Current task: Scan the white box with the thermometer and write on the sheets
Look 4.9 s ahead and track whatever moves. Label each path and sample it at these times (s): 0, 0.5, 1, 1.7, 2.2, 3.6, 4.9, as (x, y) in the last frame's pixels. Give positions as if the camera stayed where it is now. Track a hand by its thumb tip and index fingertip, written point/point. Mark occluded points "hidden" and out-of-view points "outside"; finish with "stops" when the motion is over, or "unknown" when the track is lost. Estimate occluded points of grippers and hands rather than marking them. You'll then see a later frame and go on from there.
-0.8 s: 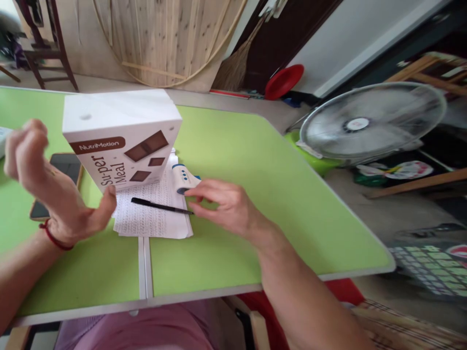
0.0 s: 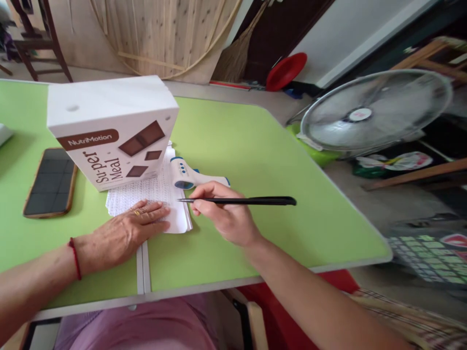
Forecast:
black pen: (238, 201) (220, 213) (216, 213) (217, 213) (216, 214) (220, 213) (222, 213)
left hand: (151, 231)/(173, 229) (150, 233)/(163, 230) stops
right hand: (194, 202)/(193, 203) (182, 206)/(187, 213) (179, 208)/(185, 214) (181, 207)/(186, 213) (181, 207)/(187, 214) (183, 206)/(189, 212) (185, 206)/(192, 213)

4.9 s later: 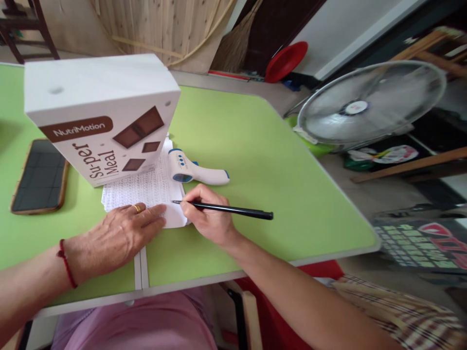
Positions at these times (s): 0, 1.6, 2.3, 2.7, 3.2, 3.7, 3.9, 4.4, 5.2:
white NutriMotion Super Meal box: (104, 118) (104, 118) (108, 129) (111, 130) (131, 143) (135, 146) stops
white and blue infrared thermometer: (193, 171) (193, 171) (186, 169) (191, 170) (171, 208) (162, 207) (161, 207) (162, 209) (164, 206)
black pen: (223, 209) (173, 202) (138, 230) stops
right hand: (183, 201)/(190, 208) (199, 202)/(196, 209) (206, 181)/(192, 165) (196, 182)/(195, 170) (159, 234)/(161, 225) (151, 228)/(152, 219) (151, 229)/(153, 221) (150, 231)/(154, 225) (154, 228)/(157, 222)

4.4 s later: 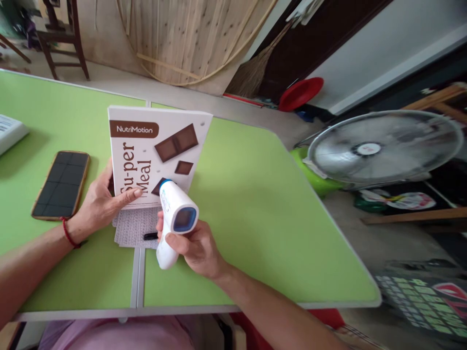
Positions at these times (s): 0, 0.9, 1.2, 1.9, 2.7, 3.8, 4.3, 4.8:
white NutriMotion Super Meal box: (156, 156) (156, 154) (150, 135) (147, 130) (142, 123) stops
white and blue infrared thermometer: (175, 218) (178, 215) (191, 200) (197, 187) (204, 189) stops
black pen: (152, 236) (152, 236) (152, 236) (152, 236) (287, 229) (229, 238) stops
left hand: (147, 190)/(136, 175) (141, 191)/(133, 163) (132, 184)/(118, 149) unknown
right hand: (161, 236)/(163, 231) (165, 234)/(167, 229) (189, 218)/(187, 194) (199, 197)/(194, 181) (223, 214)/(226, 215) (189, 224)/(190, 231) stops

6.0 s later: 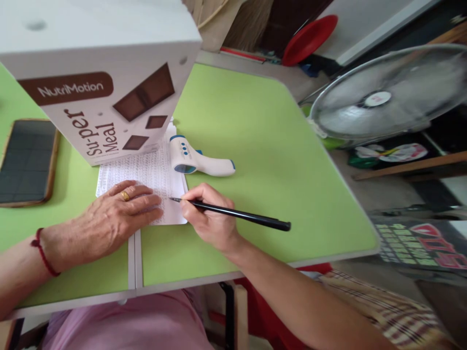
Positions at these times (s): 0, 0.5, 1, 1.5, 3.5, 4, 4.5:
white NutriMotion Super Meal box: (104, 78) (104, 78) (104, 78) (104, 78) (104, 78) (104, 78) (123, 91)
black pen: (231, 212) (237, 210) (233, 212) (234, 210) (158, 186) (155, 196) (155, 196)
right hand: (185, 199)/(187, 207) (188, 200)/(190, 206) (187, 200)/(189, 207) (187, 200)/(189, 206) (181, 186)/(177, 189) (196, 170)/(192, 154) (199, 167)/(201, 145)

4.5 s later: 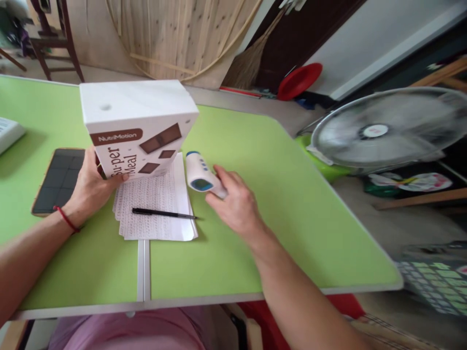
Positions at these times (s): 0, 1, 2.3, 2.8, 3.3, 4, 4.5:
white NutriMotion Super Meal box: (145, 130) (167, 145) (166, 143) (144, 128) (141, 127) (135, 125) (135, 125)
white and blue infrared thermometer: (203, 176) (186, 206) (186, 207) (195, 183) (193, 183) (198, 185) (198, 185)
black pen: (165, 214) (165, 214) (165, 214) (165, 214) (165, 214) (236, 220) (228, 234)
right hand: (206, 190)/(207, 171) (164, 228)/(169, 217) (168, 230)/(175, 222) (201, 192)/(196, 175) (202, 194)/(191, 184) (193, 216)/(196, 217) (184, 220)/(187, 227)

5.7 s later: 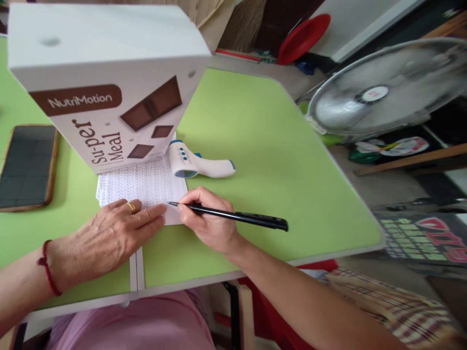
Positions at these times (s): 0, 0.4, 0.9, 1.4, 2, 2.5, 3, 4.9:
black pen: (228, 214) (231, 213) (230, 214) (237, 214) (235, 215) (235, 213) (233, 213) (159, 186)
right hand: (182, 204)/(185, 212) (183, 204)/(186, 211) (185, 203)/(187, 211) (187, 203)/(190, 209) (187, 202)/(190, 210) (187, 202)/(189, 209) (186, 202)/(188, 208) (187, 185)/(179, 185)

